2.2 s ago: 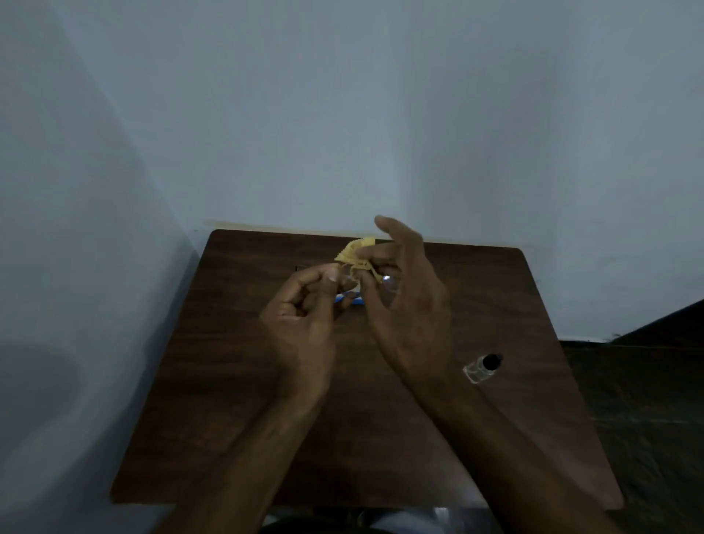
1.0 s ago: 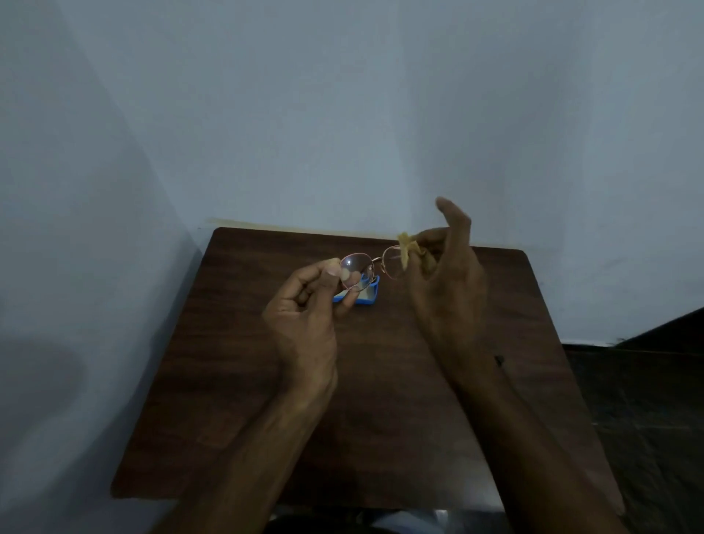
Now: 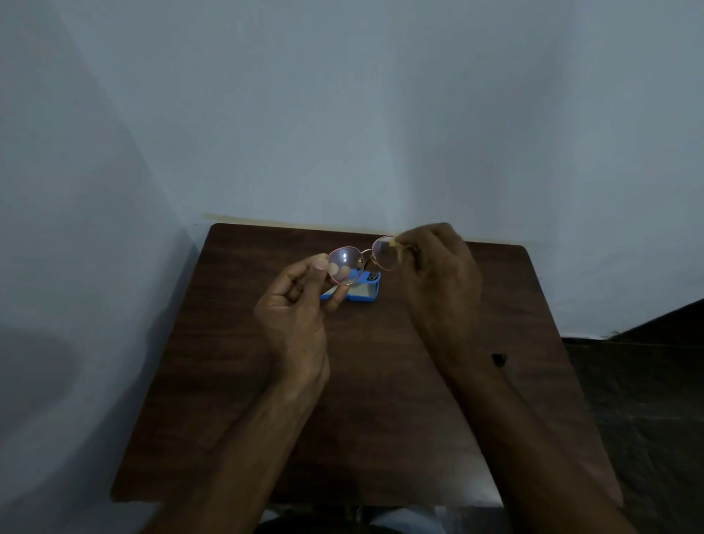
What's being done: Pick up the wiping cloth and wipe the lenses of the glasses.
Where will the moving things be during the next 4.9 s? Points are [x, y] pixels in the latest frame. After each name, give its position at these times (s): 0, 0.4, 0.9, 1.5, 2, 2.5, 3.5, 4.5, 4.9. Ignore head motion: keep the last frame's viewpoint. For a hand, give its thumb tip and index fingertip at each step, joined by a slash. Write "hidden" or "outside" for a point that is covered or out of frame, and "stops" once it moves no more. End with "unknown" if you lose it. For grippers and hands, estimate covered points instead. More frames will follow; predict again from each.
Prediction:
metal-framed glasses: [367, 257] [366, 265] [370, 269] [379, 273] [379, 270] [371, 264] [366, 274] [366, 268] [357, 265]
yellow wiping cloth: [400, 249] [387, 259] [401, 266] [399, 278] [394, 262] [402, 259] [389, 273] [365, 299] [380, 279]
left hand: [320, 265]/[321, 259] [320, 271]/[321, 262] [324, 275]/[323, 265] [333, 279]/[334, 270] [331, 275]/[332, 267] [324, 271]/[326, 264] [338, 278]/[337, 272] [331, 281]/[334, 275] [326, 271]/[326, 264]
right hand: [406, 251]/[403, 247] [379, 266]/[381, 263] [396, 273]/[394, 263] [400, 279]/[396, 271] [400, 269]/[397, 265] [411, 266]/[411, 263] [385, 270]/[380, 270] [354, 297]/[350, 296] [371, 275]/[369, 276]

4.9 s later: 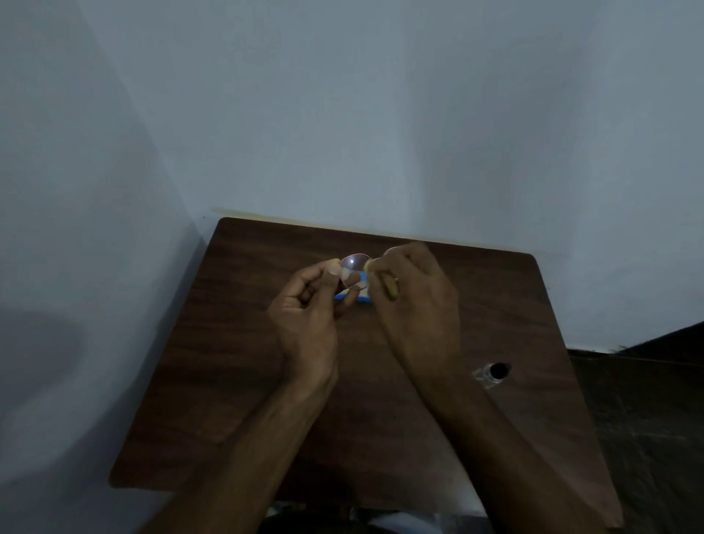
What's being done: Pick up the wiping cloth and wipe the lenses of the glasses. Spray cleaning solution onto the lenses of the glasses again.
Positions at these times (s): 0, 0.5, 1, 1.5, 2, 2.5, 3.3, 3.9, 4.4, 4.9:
metal-framed glasses: [364, 266] [372, 274] [370, 268] [373, 270] [371, 272] [378, 272] [380, 277] [391, 297] [400, 310] [419, 312]
yellow wiping cloth: [386, 282] [369, 276] [366, 286] [394, 264] [391, 265] [369, 282] [417, 272] [431, 353] [424, 390] [432, 394]
left hand: [332, 271]/[333, 264] [335, 275]/[337, 270] [335, 273]/[337, 267] [335, 273]/[333, 265] [335, 275]/[335, 267] [340, 275]/[341, 270] [338, 280]/[339, 273] [347, 292]/[351, 290] [359, 305]/[359, 301] [372, 311]/[359, 267]
right hand: [377, 278]/[376, 279] [361, 271]/[358, 273] [353, 280]/[350, 279] [386, 267]/[390, 261] [384, 266]/[386, 264] [365, 277]/[363, 276] [411, 270]/[411, 266] [436, 355]/[435, 362] [426, 385]/[432, 389] [468, 286]/[453, 300]

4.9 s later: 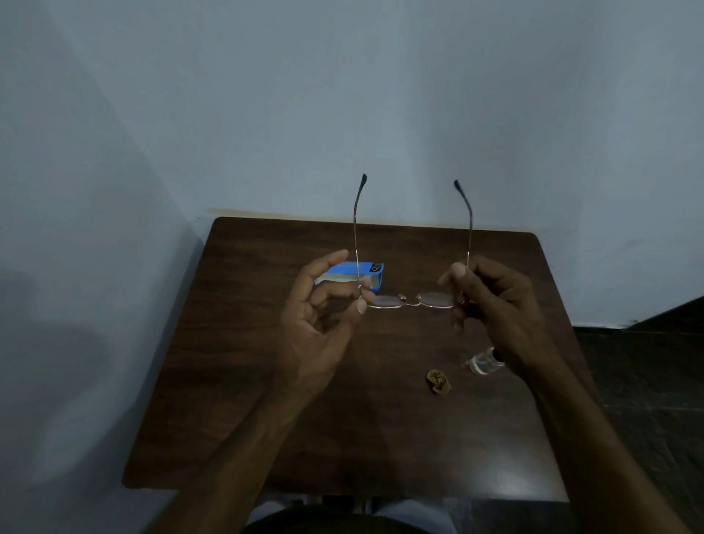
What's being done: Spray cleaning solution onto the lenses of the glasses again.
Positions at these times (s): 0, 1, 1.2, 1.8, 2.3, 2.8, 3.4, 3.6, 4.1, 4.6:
metal-framed glasses: [410, 299] [399, 294] [399, 295] [375, 276] [359, 284] [358, 288] [348, 284] [351, 283] [353, 286] [366, 282]
clear spray bottle with black nozzle: [485, 361] [485, 361] [494, 358] [468, 343] [416, 335] [409, 318] [400, 310] [397, 302] [356, 307] [367, 319]
left hand: [362, 302]/[345, 259] [359, 297]/[358, 288] [360, 299]/[357, 290] [333, 282]/[329, 270] [317, 291]/[308, 274] [315, 295]/[306, 278] [304, 294]/[295, 277] [308, 295]/[296, 278] [317, 299]/[307, 281] [321, 296]/[313, 278]
right hand: [460, 270]/[445, 286] [501, 314]/[506, 294] [480, 364]/[505, 332] [472, 334]/[464, 295] [420, 310]/[412, 259] [402, 312]/[397, 269] [401, 317]/[395, 276] [397, 309]/[392, 265] [350, 313]/[343, 269] [355, 327]/[350, 285]

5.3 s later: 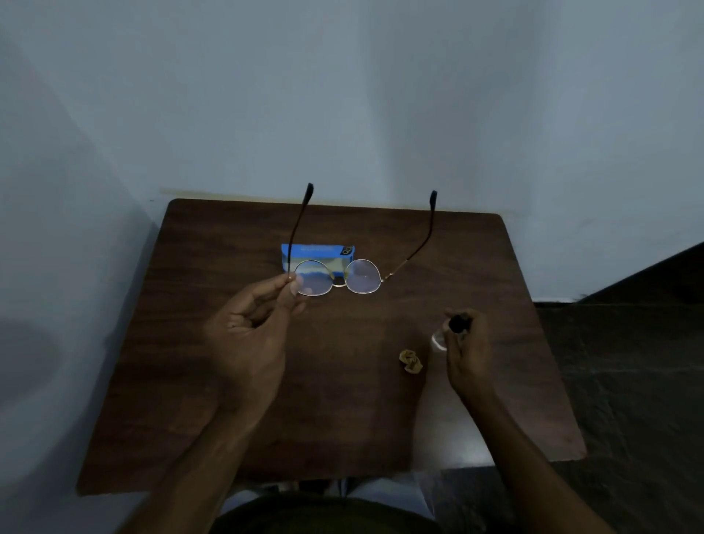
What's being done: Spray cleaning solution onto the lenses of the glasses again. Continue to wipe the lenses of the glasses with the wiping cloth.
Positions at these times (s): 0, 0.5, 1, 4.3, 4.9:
metal-framed glasses: [339, 277] [347, 285] [351, 291] hidden hidden
yellow wiping cloth: [410, 361] [410, 361] [406, 358] [350, 290] [364, 282]
left hand: [296, 288]/[288, 271] [304, 292]/[297, 275] [306, 298]/[301, 283] unknown
right hand: [448, 330]/[454, 315] [447, 337]/[467, 322] [405, 366]/[406, 357] [342, 298]/[357, 270] unknown

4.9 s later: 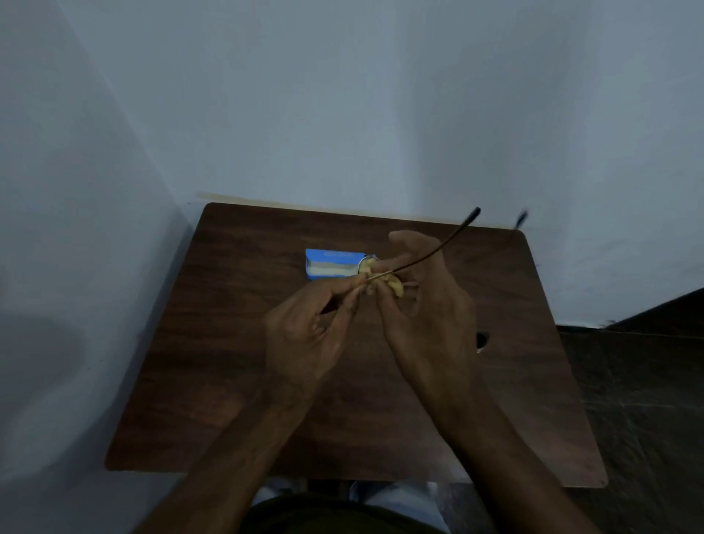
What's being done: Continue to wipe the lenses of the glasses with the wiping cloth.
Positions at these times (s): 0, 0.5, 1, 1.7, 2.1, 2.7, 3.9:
metal-framed glasses: hidden [385, 264] [375, 252] [354, 260] stops
yellow wiping cloth: [384, 280] [394, 276] [387, 263] [366, 250] [374, 262] [368, 263] [374, 266]

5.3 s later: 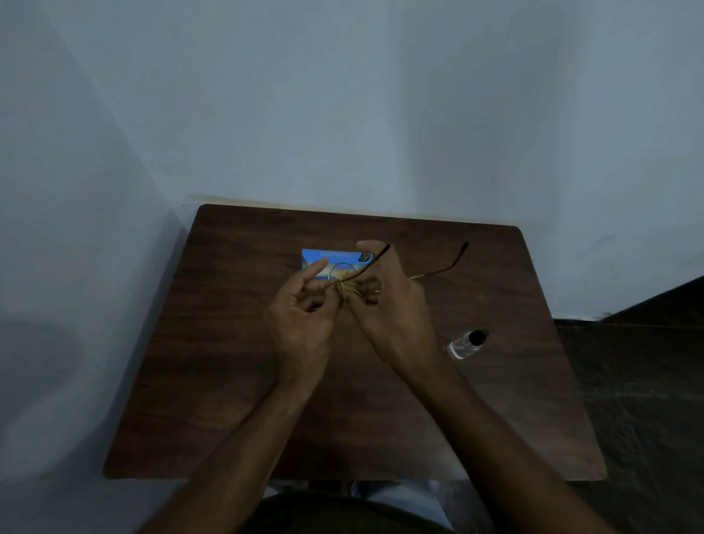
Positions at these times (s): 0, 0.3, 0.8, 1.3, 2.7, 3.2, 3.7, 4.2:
yellow wiping cloth: [348, 282] [380, 268] [378, 275] [365, 271] hidden [349, 283] [372, 284] [378, 280]
left hand: [334, 287]/[322, 261] [343, 288]/[335, 271] [330, 293]/[321, 269] [328, 289]/[322, 269] unknown
right hand: [344, 291]/[357, 247] [386, 279]/[387, 252] [383, 290]/[382, 274] [363, 287]/[366, 260] unknown

